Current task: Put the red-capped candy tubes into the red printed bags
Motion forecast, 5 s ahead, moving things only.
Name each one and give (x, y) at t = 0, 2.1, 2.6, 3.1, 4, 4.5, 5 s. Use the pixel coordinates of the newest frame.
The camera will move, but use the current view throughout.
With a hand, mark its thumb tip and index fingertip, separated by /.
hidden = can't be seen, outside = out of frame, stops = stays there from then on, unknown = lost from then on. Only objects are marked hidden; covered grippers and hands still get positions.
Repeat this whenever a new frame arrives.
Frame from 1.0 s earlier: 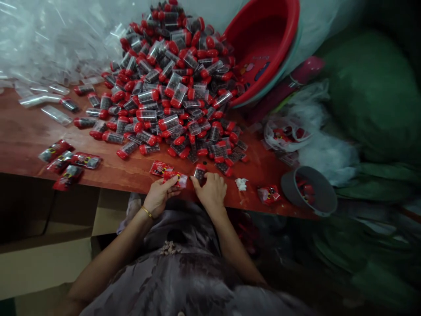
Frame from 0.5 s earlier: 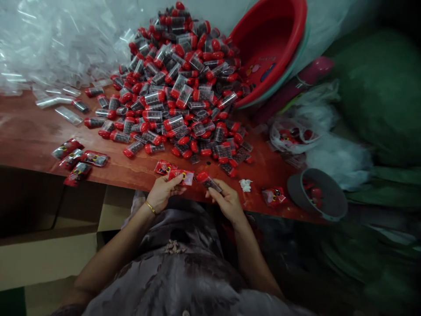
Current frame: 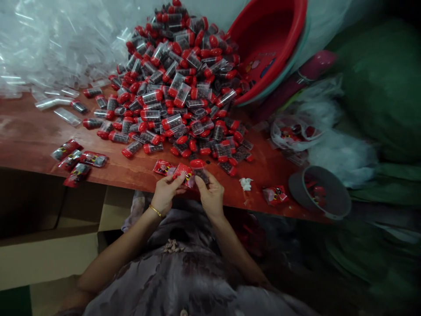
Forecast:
red printed bag: (185, 176) (161, 168) (102, 172) (95, 152) stops
left hand: (188, 174)/(184, 177) (154, 178)/(162, 180) (97, 173)/(99, 185) unknown
right hand: (197, 176)/(196, 171) (165, 188)/(164, 177) unknown

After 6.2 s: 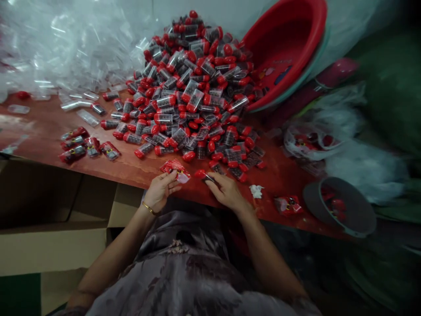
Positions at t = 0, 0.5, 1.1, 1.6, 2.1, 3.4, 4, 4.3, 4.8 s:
red printed bag: (179, 173) (189, 179) (192, 175) (192, 173) (188, 182) (110, 163) (97, 166) stops
red-capped candy tube: (206, 176) (199, 197) (202, 188) (203, 185) (195, 185) hidden hidden hidden hidden
red printed bag: hidden hidden hidden hidden (172, 170) (172, 170) (174, 170) (188, 168) (196, 176)
left hand: (179, 170)/(177, 175) (189, 177)/(187, 178) (197, 185)/(190, 180) (197, 179)/(195, 183) (195, 174)/(194, 174) (108, 160)/(125, 159) (176, 174)/(177, 169) (185, 174)/(187, 165) (197, 177)/(192, 177)
right hand: (207, 181)/(203, 178) (199, 194)/(197, 198) (202, 189)/(197, 192) (201, 187)/(197, 187) (194, 188)/(192, 186) (211, 172)/(217, 164) (206, 179)/(207, 172) (191, 174)/(188, 175) (199, 177)/(195, 186)

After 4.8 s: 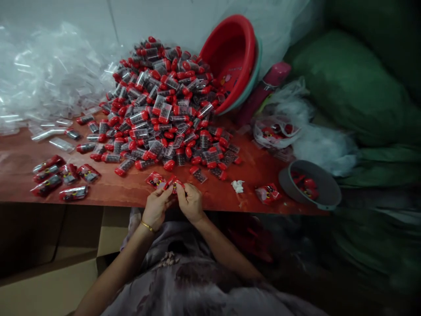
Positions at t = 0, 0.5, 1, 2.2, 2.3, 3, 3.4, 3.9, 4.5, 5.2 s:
red printed bag: (174, 184) (172, 185) (173, 186) (168, 182) (167, 182) (161, 184) (157, 184) (92, 187) stops
red-capped candy tube: (198, 174) (198, 176) (193, 197) (181, 191) (181, 192) (172, 190) hidden hidden hidden hidden
red printed bag: hidden hidden hidden hidden hidden hidden (145, 184) (145, 184) (163, 181) (167, 183)
left hand: (175, 186)/(172, 186) (173, 180)/(169, 184) (173, 180)/(171, 184) (179, 185)/(177, 188) (178, 185)/(178, 187) (168, 183)/(172, 185) (159, 186)/(163, 192) (139, 178)/(138, 174) (162, 182)/(163, 177) (167, 180)/(165, 184)
right hand: (178, 184)/(177, 195) (197, 180)/(202, 174) (193, 203)/(193, 193) (178, 195)/(180, 189) (176, 195)/(178, 191) (169, 196)/(169, 192) (155, 194)/(165, 196) (204, 178)/(205, 168) (173, 187)/(174, 180) (187, 175)/(190, 170)

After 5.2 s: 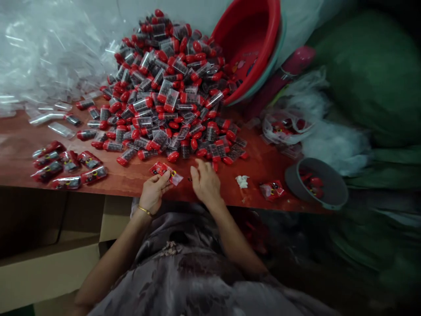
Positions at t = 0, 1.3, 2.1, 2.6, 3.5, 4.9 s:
red printed bag: (172, 176) (188, 181) (180, 175) (170, 175) (93, 174) (93, 174)
red-capped candy tube: (205, 166) (205, 191) (194, 185) hidden hidden hidden
red printed bag: hidden (159, 171) (159, 171) (159, 171) (161, 173) (178, 173)
left hand: (172, 173)/(169, 176) (190, 176)/(186, 181) (188, 177)/(188, 182) (180, 180)/(180, 189) (162, 174)/(162, 170) (179, 168)/(177, 173)
right hand: (192, 168)/(194, 162) (200, 195)/(200, 193) (195, 186)/(194, 186) (178, 186)/(182, 188) (198, 180)/(199, 175) (213, 179)/(207, 173)

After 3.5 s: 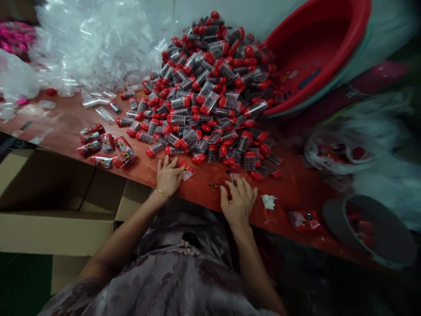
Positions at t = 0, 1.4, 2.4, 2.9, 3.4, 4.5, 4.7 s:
red printed bag: (184, 171) (205, 176) (211, 183) (212, 180) (211, 183) (204, 178) (192, 175)
red-capped candy tube: (234, 180) (232, 188) (224, 205) (222, 204) (224, 200) (211, 186) hidden
left hand: (185, 172)/(185, 168) (208, 171)/(203, 175) (213, 179)/(207, 183) (214, 181)/(209, 184) (220, 189)/(213, 186) (213, 185)/(212, 190) (201, 182)/(201, 188)
right hand: (222, 187)/(224, 182) (237, 190)/(231, 182) (221, 211)/(223, 197) (217, 211)/(221, 197) (219, 207)/(225, 194) (209, 190)/(213, 190) (197, 187)/(205, 186)

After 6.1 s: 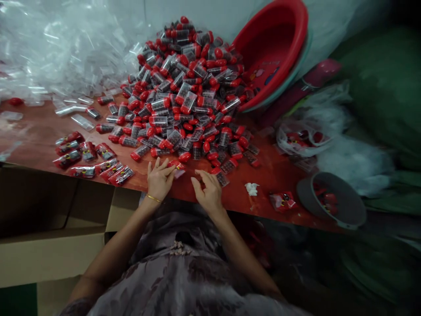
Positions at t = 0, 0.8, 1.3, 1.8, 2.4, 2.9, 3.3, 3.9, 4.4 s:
red printed bag: (176, 169) (186, 172) (190, 174) (192, 175) (195, 177) (195, 178) (195, 177) (192, 173) (191, 176)
red-capped candy tube: (205, 182) (216, 180) (214, 180) (214, 184) (207, 194) (208, 194) (209, 192) (205, 185) (200, 182)
left hand: (176, 171)/(178, 166) (189, 171)/(185, 172) (192, 169)/(190, 174) (193, 170)/(190, 174) (196, 173)/(194, 176) (197, 173)/(195, 177) (204, 185)/(198, 178) (202, 179)/(201, 184) (199, 178)/(201, 186)
right hand: (193, 178)/(193, 170) (209, 178)/(212, 173) (217, 184)/(217, 176) (221, 190)/(219, 184) (214, 195)/(211, 192) (215, 195)/(212, 192) (216, 195)/(213, 190) (207, 191)/(204, 188) (199, 188)/(197, 186)

